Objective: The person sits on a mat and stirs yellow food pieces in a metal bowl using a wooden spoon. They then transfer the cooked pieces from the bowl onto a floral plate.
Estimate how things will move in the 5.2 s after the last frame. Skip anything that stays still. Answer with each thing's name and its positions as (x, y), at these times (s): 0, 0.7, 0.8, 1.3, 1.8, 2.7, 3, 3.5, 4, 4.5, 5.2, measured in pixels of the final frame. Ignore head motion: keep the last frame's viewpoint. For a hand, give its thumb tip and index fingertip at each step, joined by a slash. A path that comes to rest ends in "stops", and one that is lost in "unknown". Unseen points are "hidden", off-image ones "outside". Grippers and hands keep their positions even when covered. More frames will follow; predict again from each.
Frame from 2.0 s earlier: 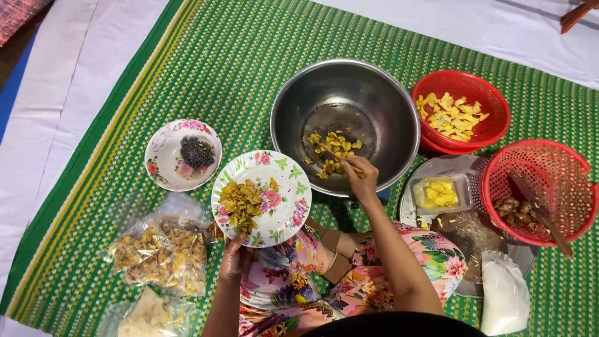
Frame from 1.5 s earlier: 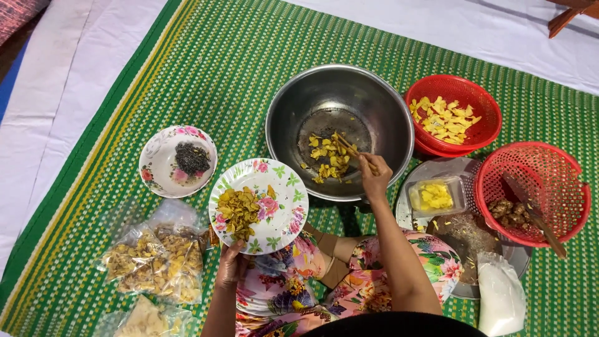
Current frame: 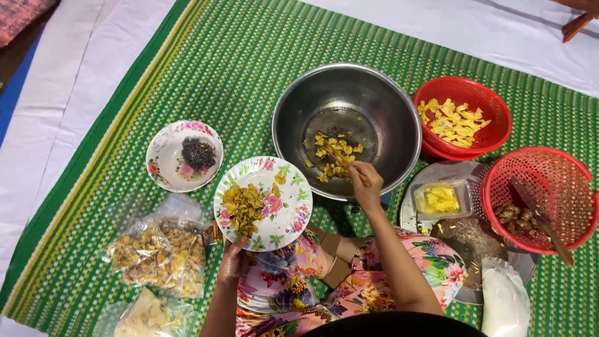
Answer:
pair of wooden chopsticks: (349, 167) (359, 161) (361, 164) (340, 196) (353, 171) (355, 173) (318, 187) (314, 190) (311, 188) (348, 170) (365, 165)
right hand: (349, 168)/(350, 163) (369, 165)/(371, 161) (373, 167)/(374, 163) (363, 202)/(360, 196) (365, 175)/(363, 174) (378, 178)/(374, 174) (339, 192)/(334, 187) (331, 196)/(330, 194) (335, 191)/(332, 189) (360, 177)/(358, 175) (376, 171)/(379, 166)

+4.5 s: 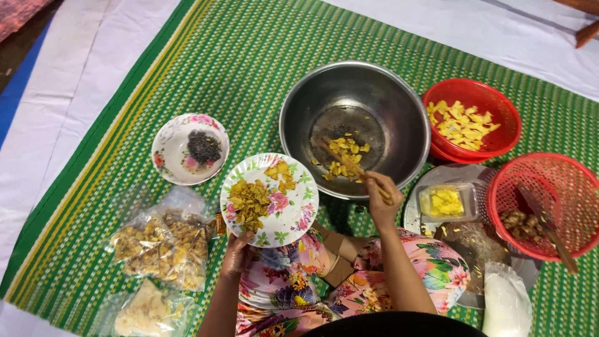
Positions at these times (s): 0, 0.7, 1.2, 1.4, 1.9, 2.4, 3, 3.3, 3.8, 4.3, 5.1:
pair of wooden chopsticks: (357, 170) (373, 166) (381, 172) (368, 180) (348, 203) (351, 205) (346, 198) (381, 192) (376, 182) (379, 191) (381, 191)
right hand: (368, 178)/(366, 176) (384, 173)/(387, 168) (400, 176)/(399, 173) (396, 186)/(396, 182) (371, 209)/(366, 204) (373, 207)/(370, 201) (364, 204)/(364, 200) (383, 192)/(381, 188) (380, 187)/(381, 183) (402, 195)/(399, 190) (388, 191)/(387, 188)

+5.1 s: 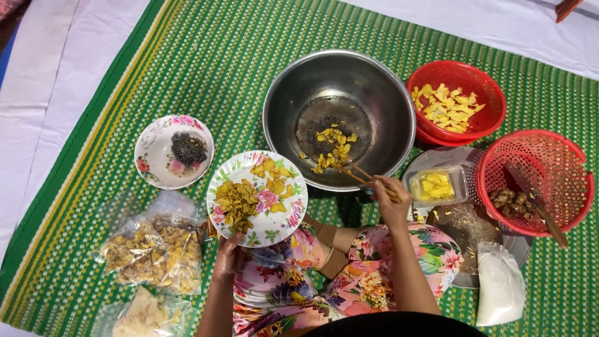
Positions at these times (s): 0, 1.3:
pair of wooden chopsticks: (368, 181) (373, 159)
right hand: (375, 181)/(373, 177) (372, 157)/(373, 152)

